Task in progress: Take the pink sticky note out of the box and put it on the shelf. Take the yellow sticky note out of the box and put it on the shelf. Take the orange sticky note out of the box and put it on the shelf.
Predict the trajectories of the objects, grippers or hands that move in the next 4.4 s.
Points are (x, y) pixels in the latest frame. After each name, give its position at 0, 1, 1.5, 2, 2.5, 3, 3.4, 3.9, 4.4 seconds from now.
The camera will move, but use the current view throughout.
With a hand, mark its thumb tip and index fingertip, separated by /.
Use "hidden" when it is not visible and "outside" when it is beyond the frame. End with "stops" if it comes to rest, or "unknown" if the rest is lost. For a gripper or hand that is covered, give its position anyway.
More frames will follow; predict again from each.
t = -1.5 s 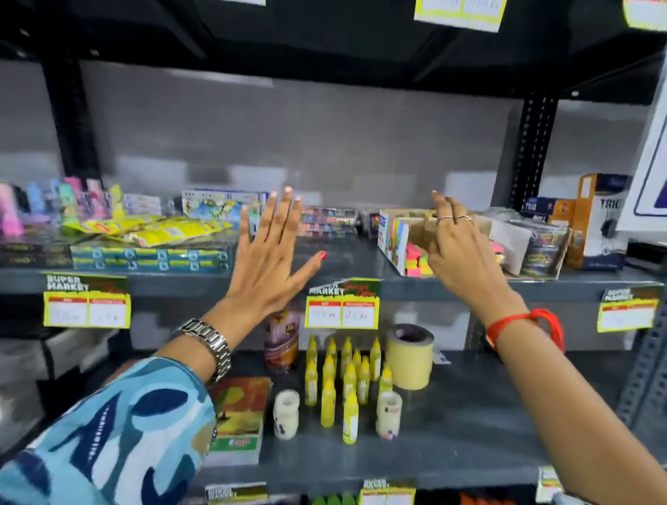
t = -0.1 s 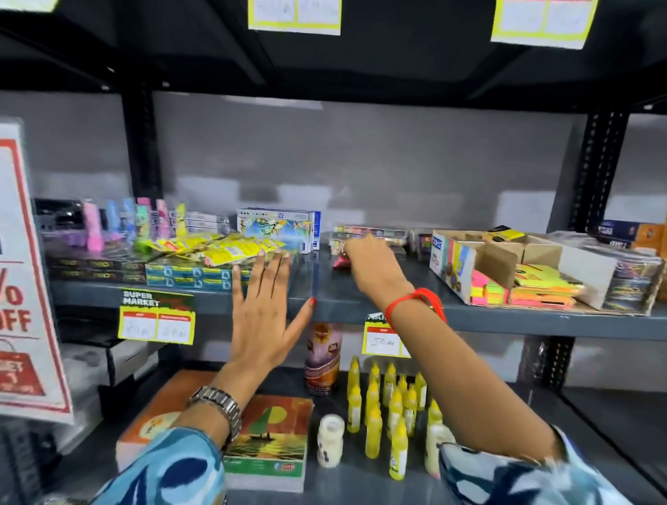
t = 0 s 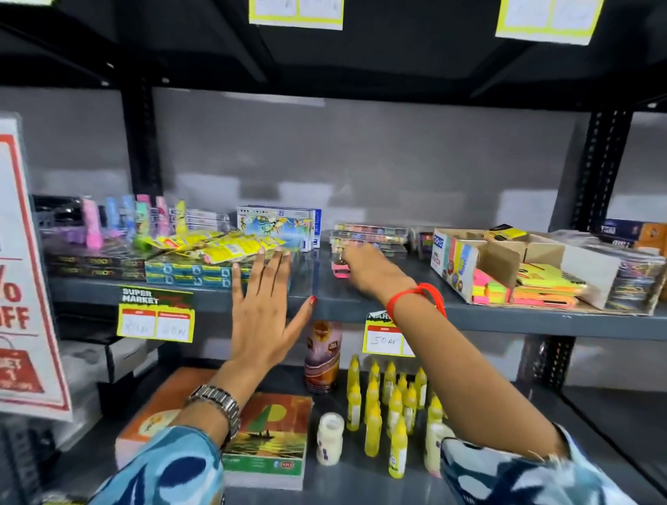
pink sticky note pad: (342, 269) (357, 268) stops
yellow sticky note pad: (542, 273) (528, 275) (533, 219) (408, 277) (427, 286) stops
orange sticky note pad: hidden hidden hidden (547, 281) (543, 284) (537, 288) (428, 249) (358, 284) (392, 293)
right hand: (365, 263)/(352, 259) (547, 299)/(538, 281) (571, 237)/(555, 213) (437, 278)/(425, 278) (518, 274)/(512, 242) (560, 294)/(563, 297) (454, 255)/(441, 234) (365, 294)/(352, 290) (542, 294)/(547, 282)

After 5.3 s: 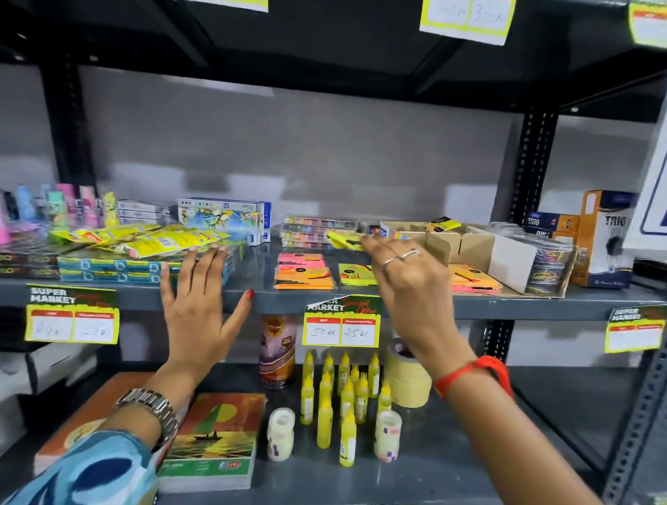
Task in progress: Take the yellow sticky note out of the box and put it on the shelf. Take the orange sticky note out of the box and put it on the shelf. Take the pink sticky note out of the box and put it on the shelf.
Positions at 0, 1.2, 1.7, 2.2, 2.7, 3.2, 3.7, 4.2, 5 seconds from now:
orange sticky note pad: (303, 278) (303, 278) (303, 278) (303, 278) (303, 278) (303, 278) (303, 278) (303, 278) (269, 275)
yellow sticky note pad: (347, 241) (362, 269) stops
orange sticky note pad: (471, 278) (460, 278) (411, 222) (290, 273) (306, 271) (306, 271) (306, 271) (306, 271) (274, 270)
pink sticky note pad: hidden hidden hidden (473, 285) (473, 285) (463, 285) (397, 207) (287, 254) (299, 256)
right hand: (379, 257)/(366, 236) (472, 291)/(475, 291) (440, 240)/(435, 220) (304, 292)/(291, 281) (437, 289)/(443, 270) (481, 306)/(482, 309) (432, 223)/(425, 209) (313, 248)/(305, 248) (264, 278)/(294, 272)

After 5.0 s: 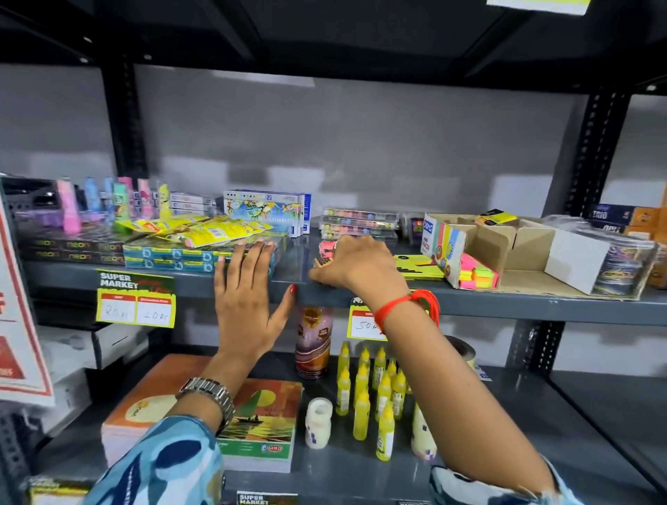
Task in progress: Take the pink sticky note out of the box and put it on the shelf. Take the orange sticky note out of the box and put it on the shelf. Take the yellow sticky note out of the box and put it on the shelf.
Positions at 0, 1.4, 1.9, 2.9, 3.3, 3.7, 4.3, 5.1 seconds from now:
yellow sticky note pad: (419, 272) (419, 272) (419, 272) (417, 227) (417, 209) (538, 229) (528, 270) (528, 270)
orange sticky note pad: (318, 268) (533, 255) (533, 265) (532, 284) stops
yellow sticky note pad: (415, 262) (415, 262) (415, 262) (415, 219) (416, 201) (535, 223) (526, 263) (526, 263)
orange sticky note pad: (318, 262) (529, 249) (530, 257) (533, 279) stops
right hand: (309, 270)/(338, 264) (503, 253)/(527, 255) (522, 228)/(516, 262) (374, 264)/(404, 242) (393, 220)/(425, 202) (510, 236)/(552, 239) (515, 210)/(521, 238) (311, 253)/(341, 247)

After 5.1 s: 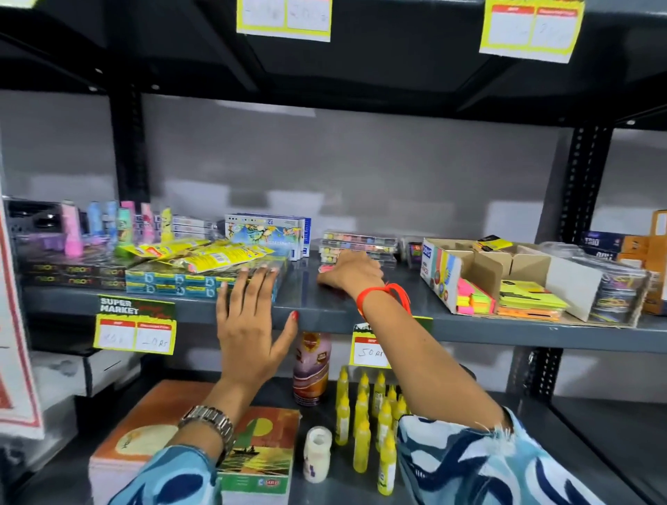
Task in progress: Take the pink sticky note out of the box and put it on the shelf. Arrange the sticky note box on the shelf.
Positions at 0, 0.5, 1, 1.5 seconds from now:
pink sticky note pad: (326, 271) (357, 260) (530, 268) (527, 280)
pink sticky note pad: (326, 267) (357, 255) (530, 263) (527, 275)
left hand: (291, 305)/(270, 268) (329, 308)/(309, 271) (417, 291)/(400, 252) (457, 259)/(423, 225)
right hand: (313, 278)/(342, 271) (346, 258)/(375, 257) (507, 262)/(531, 269) (576, 235)/(534, 244)

